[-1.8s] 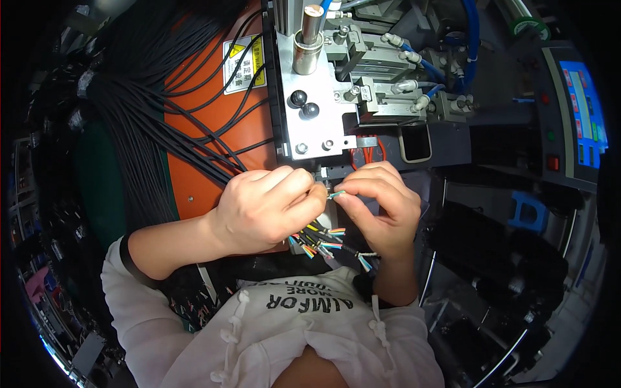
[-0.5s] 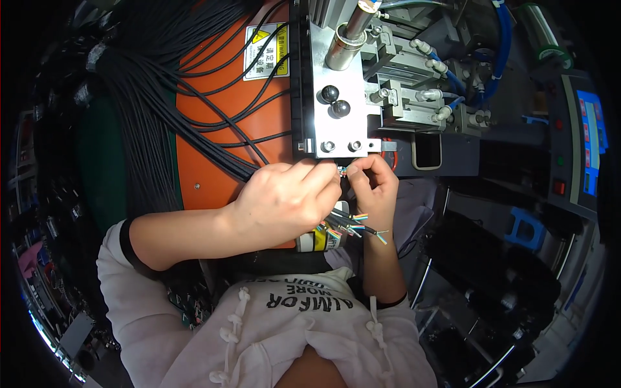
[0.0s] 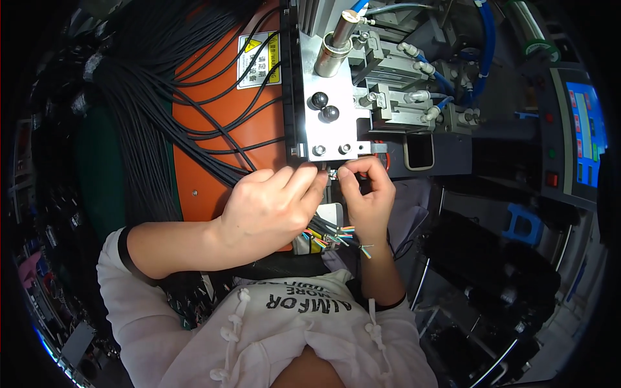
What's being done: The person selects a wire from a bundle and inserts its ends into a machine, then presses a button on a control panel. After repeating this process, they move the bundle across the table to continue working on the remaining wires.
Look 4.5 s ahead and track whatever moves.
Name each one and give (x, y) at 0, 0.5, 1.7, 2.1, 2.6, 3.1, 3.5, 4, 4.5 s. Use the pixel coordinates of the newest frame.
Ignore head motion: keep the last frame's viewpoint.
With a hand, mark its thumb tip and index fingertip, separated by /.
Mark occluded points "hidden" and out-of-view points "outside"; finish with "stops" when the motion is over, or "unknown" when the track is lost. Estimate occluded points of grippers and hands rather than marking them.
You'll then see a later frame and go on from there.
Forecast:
black cable with colored wire ends: hidden hidden (333, 189) (330, 192) (342, 204) (342, 185) (334, 174) stops
left hand: (300, 197)/(317, 177) (296, 196)/(303, 181) (319, 201)/(320, 187) (317, 202)/(319, 187) (312, 218)/(321, 192) (311, 195)/(326, 183) (305, 199)/(326, 181) (311, 193)/(326, 178) (299, 195)/(325, 175)
right hand: (339, 172)/(344, 170) (331, 213)/(336, 210) (332, 196)/(341, 186) (330, 197)/(340, 191) (342, 206)/(349, 199) (353, 183)/(360, 180) (343, 175)/(347, 177) (341, 175)/(345, 174) (344, 170)/(344, 166)

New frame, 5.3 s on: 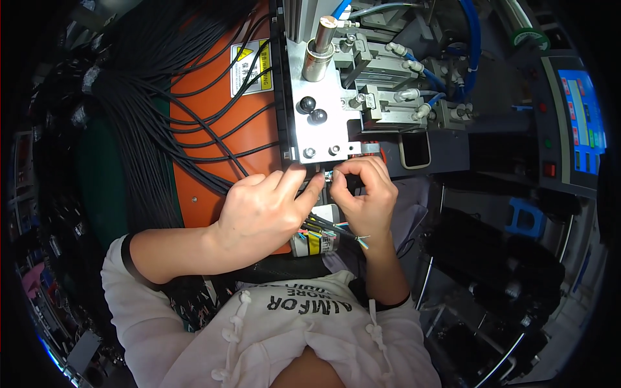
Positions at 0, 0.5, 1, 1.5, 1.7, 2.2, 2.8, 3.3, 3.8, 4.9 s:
black cable with colored wire ends: (328, 176) (328, 172) (300, 174) hidden hidden hidden hidden hidden hidden hidden
black cable with colored wire ends: hidden hidden hidden (347, 198) (340, 202) (336, 202) (328, 190) (327, 203) (339, 209) (328, 176)
left hand: (294, 201)/(313, 178) (294, 194)/(318, 176) (285, 200)/(296, 180) (309, 202)/(325, 178) (312, 210)/(324, 192) (309, 216)/(308, 207) (310, 201)/(312, 192) (312, 209)/(311, 200) (317, 219)/(325, 200) (305, 197)/(318, 182)
right hand: (337, 174)/(341, 170) (339, 171)/(343, 168) (352, 172)/(355, 169) (328, 206)/(340, 191) (319, 207)/(330, 195) (347, 196)/(324, 195) (320, 196)/(332, 186) (326, 203)/(333, 197) (339, 214)/(348, 206) (337, 175)/(342, 177)

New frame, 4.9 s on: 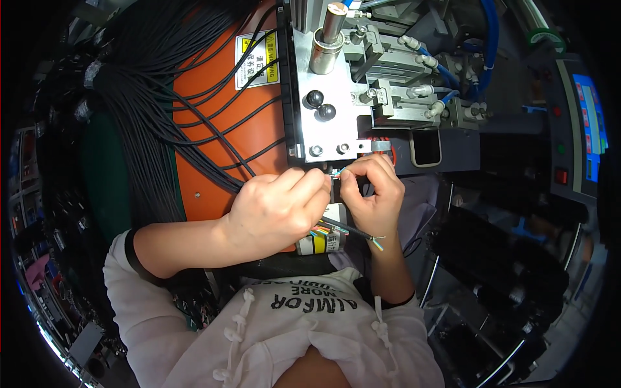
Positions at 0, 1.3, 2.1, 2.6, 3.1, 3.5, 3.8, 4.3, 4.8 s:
large bundle of black cables: (128, 101) (128, 101) (130, 73) (119, 93) (116, 124) (126, 128) (135, 117) (141, 118) (141, 118)
left hand: (311, 195)/(324, 180) (289, 201)/(292, 186) (78, 157)/(54, 174) (56, 205)/(34, 210) (65, 266)/(48, 261) (95, 249)/(84, 248) (95, 234)/(84, 236) (94, 165)/(66, 133) (313, 211)/(332, 199)
right hand: (345, 173)/(350, 174) (297, 226)/(294, 201) (273, 231)/(274, 227) (269, 230)/(267, 225) (272, 215)/(272, 215) (270, 219)/(269, 217) (277, 218)/(275, 214) (296, 206)/(299, 200) (360, 233)/(370, 219)

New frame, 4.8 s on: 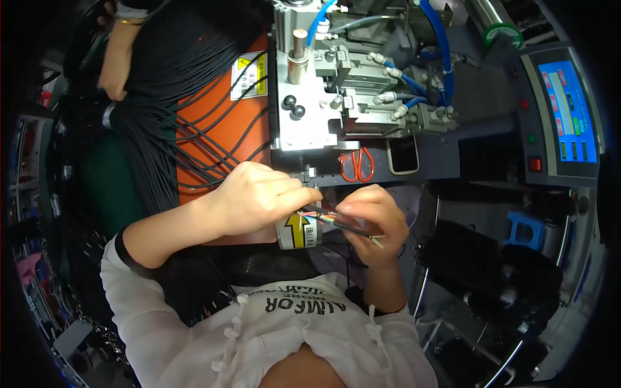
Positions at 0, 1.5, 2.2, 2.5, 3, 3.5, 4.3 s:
black cable with colored wire ends: hidden (315, 188) (318, 200) (322, 201) (322, 208) (321, 176) (321, 172)
left hand: (294, 206)/(310, 193) (311, 200)/(308, 187) (301, 206)/(301, 193) (304, 210)/(304, 200) (302, 218)/(311, 197) (291, 200)/(310, 178) (295, 192)/(304, 177)
right hand: (335, 222)/(342, 207) (309, 199)/(317, 185) (313, 202)/(321, 192) (327, 198)/(331, 193) (326, 207)/(331, 200) (326, 178)/(332, 178) (326, 175)/(331, 176)

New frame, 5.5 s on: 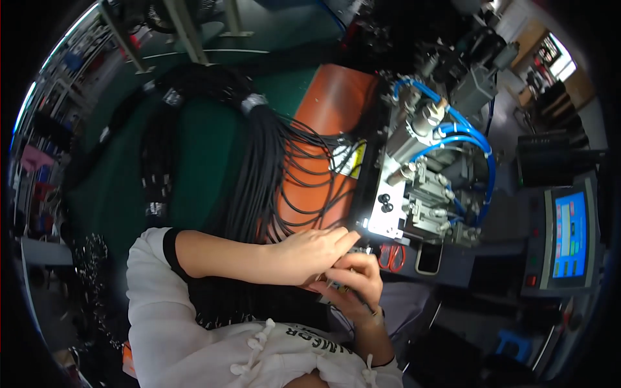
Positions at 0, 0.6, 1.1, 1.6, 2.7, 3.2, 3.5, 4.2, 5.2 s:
large bundle of black cables: (262, 126) (262, 126) (247, 128) (253, 127) (253, 90) (245, 92) (243, 92) (213, 109) (210, 120)
left hand: (326, 280)/(353, 237) (165, 196)/(142, 155) (124, 157)/(118, 126) (190, 110)/(168, 96) (219, 67)/(193, 70) (134, 199)/(110, 186) (125, 191)/(107, 174) (154, 146)/(142, 115) (89, 278)/(68, 264)
right hand: (311, 282)/(326, 270) (305, 278)/(315, 278) (304, 263)/(314, 258) (310, 262)/(320, 258) (305, 243)/(309, 235) stops

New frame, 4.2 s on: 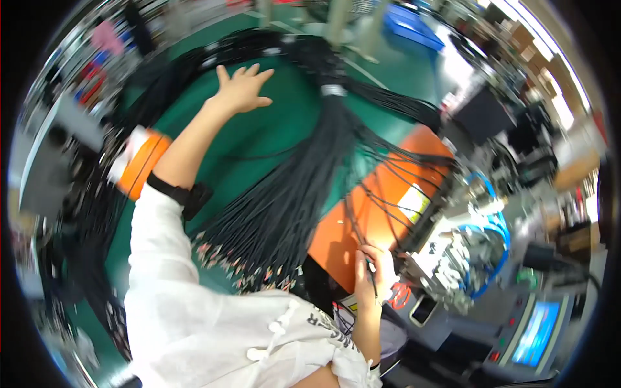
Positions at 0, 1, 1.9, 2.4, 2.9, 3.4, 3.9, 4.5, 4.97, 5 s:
large bundle of black cables: (334, 112) (338, 134) (334, 124) (339, 120) (351, 122) (348, 123) (353, 128) (384, 162) (383, 167) (384, 168)
left hand: (262, 106)/(266, 73) (128, 176)/(115, 149) (330, 157)/(309, 144) (333, 157)/(313, 153) (358, 163)/(354, 165) (341, 165)/(339, 167) (308, 163)/(310, 152) (375, 275)/(400, 278) (379, 275)/(398, 278) (380, 275)/(399, 278)
right hand: (360, 253)/(365, 248) (362, 255)/(367, 250) (350, 191)/(359, 184) (332, 180)/(346, 164) (354, 177)/(345, 178) (353, 180)/(352, 185) (391, 260)/(382, 256) (397, 299)/(371, 284) (384, 295)/(393, 291) (385, 294)/(394, 290)

